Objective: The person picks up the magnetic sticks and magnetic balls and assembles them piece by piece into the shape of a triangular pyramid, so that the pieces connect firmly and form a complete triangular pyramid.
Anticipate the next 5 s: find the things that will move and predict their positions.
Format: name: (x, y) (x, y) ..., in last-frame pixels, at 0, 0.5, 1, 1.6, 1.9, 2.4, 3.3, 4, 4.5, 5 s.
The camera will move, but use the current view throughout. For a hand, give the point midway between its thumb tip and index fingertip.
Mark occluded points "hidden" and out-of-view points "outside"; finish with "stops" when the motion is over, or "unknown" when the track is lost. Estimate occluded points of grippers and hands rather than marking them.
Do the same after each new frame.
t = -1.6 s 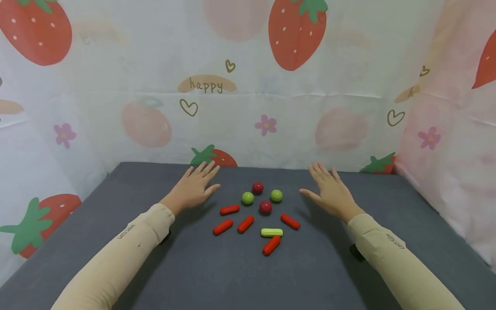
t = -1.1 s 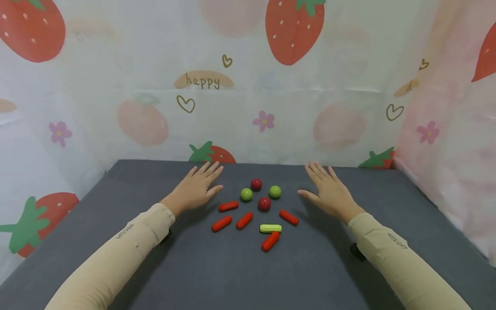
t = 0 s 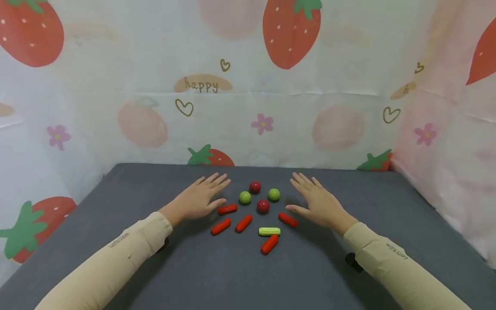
red magnetic ball: (263, 207) (263, 207) (263, 207) (263, 207) (263, 207) (263, 207) (262, 207) (263, 206) (265, 206) (263, 196)
left hand: (227, 188) (228, 193) (228, 191) (225, 193) (225, 196) (225, 201) stops

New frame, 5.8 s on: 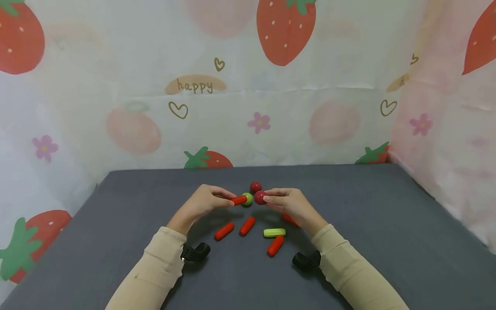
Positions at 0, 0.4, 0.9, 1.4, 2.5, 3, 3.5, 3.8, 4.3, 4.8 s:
red magnetic stick: (238, 201) (240, 201) (241, 201) (244, 205) (245, 204) (245, 203) (248, 201) (251, 198) (258, 196) (261, 194)
red magnetic ball: (260, 197) (257, 196) (257, 196) (259, 202) (260, 204) (261, 202) (264, 201) (268, 199) (274, 197) (276, 196)
left hand: (233, 198) (236, 199) (237, 198) (239, 202) (238, 200) (234, 200) (230, 202) (231, 198) (236, 191) (243, 191)
right hand: (259, 193) (258, 192) (257, 193) (255, 196) (256, 198) (257, 196) (260, 194) (264, 193) (270, 191) (273, 190)

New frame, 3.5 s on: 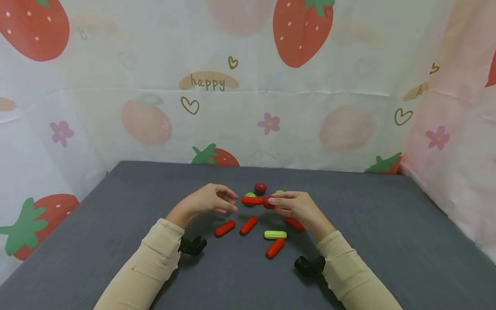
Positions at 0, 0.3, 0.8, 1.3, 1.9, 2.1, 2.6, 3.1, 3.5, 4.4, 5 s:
red magnetic stick: (253, 201) (256, 198) (263, 197) (266, 195) (266, 196) (265, 197) (264, 198) (260, 201) stops
red magnetic ball: (269, 202) (272, 200) (279, 199) (281, 198) (281, 199) (282, 199) (281, 200) (276, 202) stops
green magnetic ball: (250, 199) (250, 199) (250, 199) (250, 199) (249, 203) (244, 205) (238, 208) (235, 204) (236, 198) (241, 199) (241, 198)
left hand: (235, 200) (236, 197) (241, 190) (248, 190) (247, 197) (244, 200) (238, 203) (235, 198) (236, 193) stops
right hand: (266, 195) (269, 194) (276, 192) (279, 192) (278, 193) (278, 193) (277, 194) (274, 196) stops

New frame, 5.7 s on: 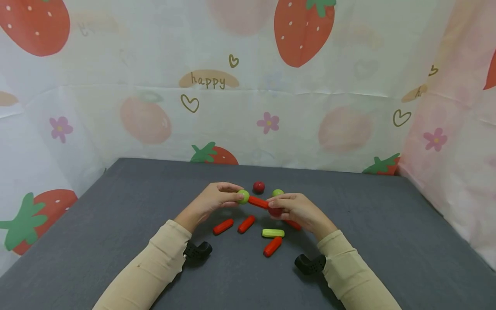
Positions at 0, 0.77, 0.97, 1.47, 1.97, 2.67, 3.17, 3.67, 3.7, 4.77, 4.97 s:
red magnetic stick: (259, 202) (265, 208) (267, 205) (270, 203) stops
red magnetic ball: (275, 209) (282, 216) (283, 214) stops
green magnetic ball: (243, 196) (250, 200) (252, 198) (255, 193) (255, 194) (255, 194) (255, 193) stops
red magnetic stick: (246, 224) (246, 224) (246, 224) (246, 224) (247, 223) (244, 220) (241, 214) (240, 208) (240, 207) (244, 202) (244, 201)
left hand: (242, 191) (248, 194) (246, 195) (245, 213) (245, 219) (242, 214) (238, 210) (238, 204) (238, 204) (241, 198) (241, 198)

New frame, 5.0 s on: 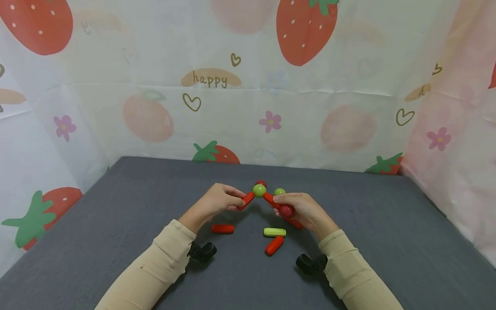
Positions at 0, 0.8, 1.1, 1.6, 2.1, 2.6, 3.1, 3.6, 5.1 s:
red magnetic stick: (246, 201) (247, 200) (246, 200) (246, 200) (248, 199) (250, 197) (253, 196) stops
red magnetic ball: (262, 183) (262, 183) (262, 183) (262, 183) (262, 183) (262, 183) (262, 183) hidden (234, 201)
left hand: (243, 197) (243, 196) (243, 196) (244, 195) (244, 194) (247, 184) (253, 175) (259, 178) (235, 196)

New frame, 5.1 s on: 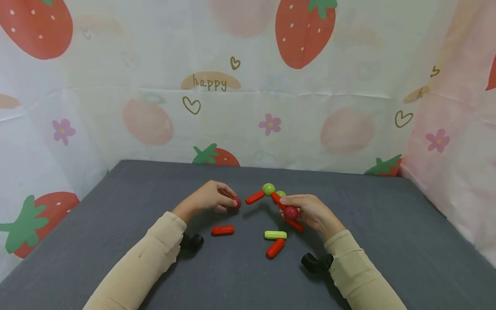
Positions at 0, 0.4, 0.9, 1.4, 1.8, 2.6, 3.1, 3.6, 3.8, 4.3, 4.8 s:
red magnetic stick: (278, 201) (278, 201) (276, 201) (267, 201) (259, 200) stops
red magnetic ball: (291, 213) (290, 212) (288, 213) (278, 212) (270, 212) stops
green magnetic ball: (268, 189) (269, 189) (265, 190) (257, 191) (251, 190) stops
red magnetic stick: (255, 197) (255, 197) (252, 198) (244, 199) (238, 199) stops
red magnetic ball: (235, 203) (234, 207) (238, 207) (231, 207) (226, 208) stops
right hand: (275, 197) (275, 197) (274, 198) (264, 197) (258, 197) (258, 194) (240, 206) (230, 219) (229, 221) (228, 223) (232, 221)

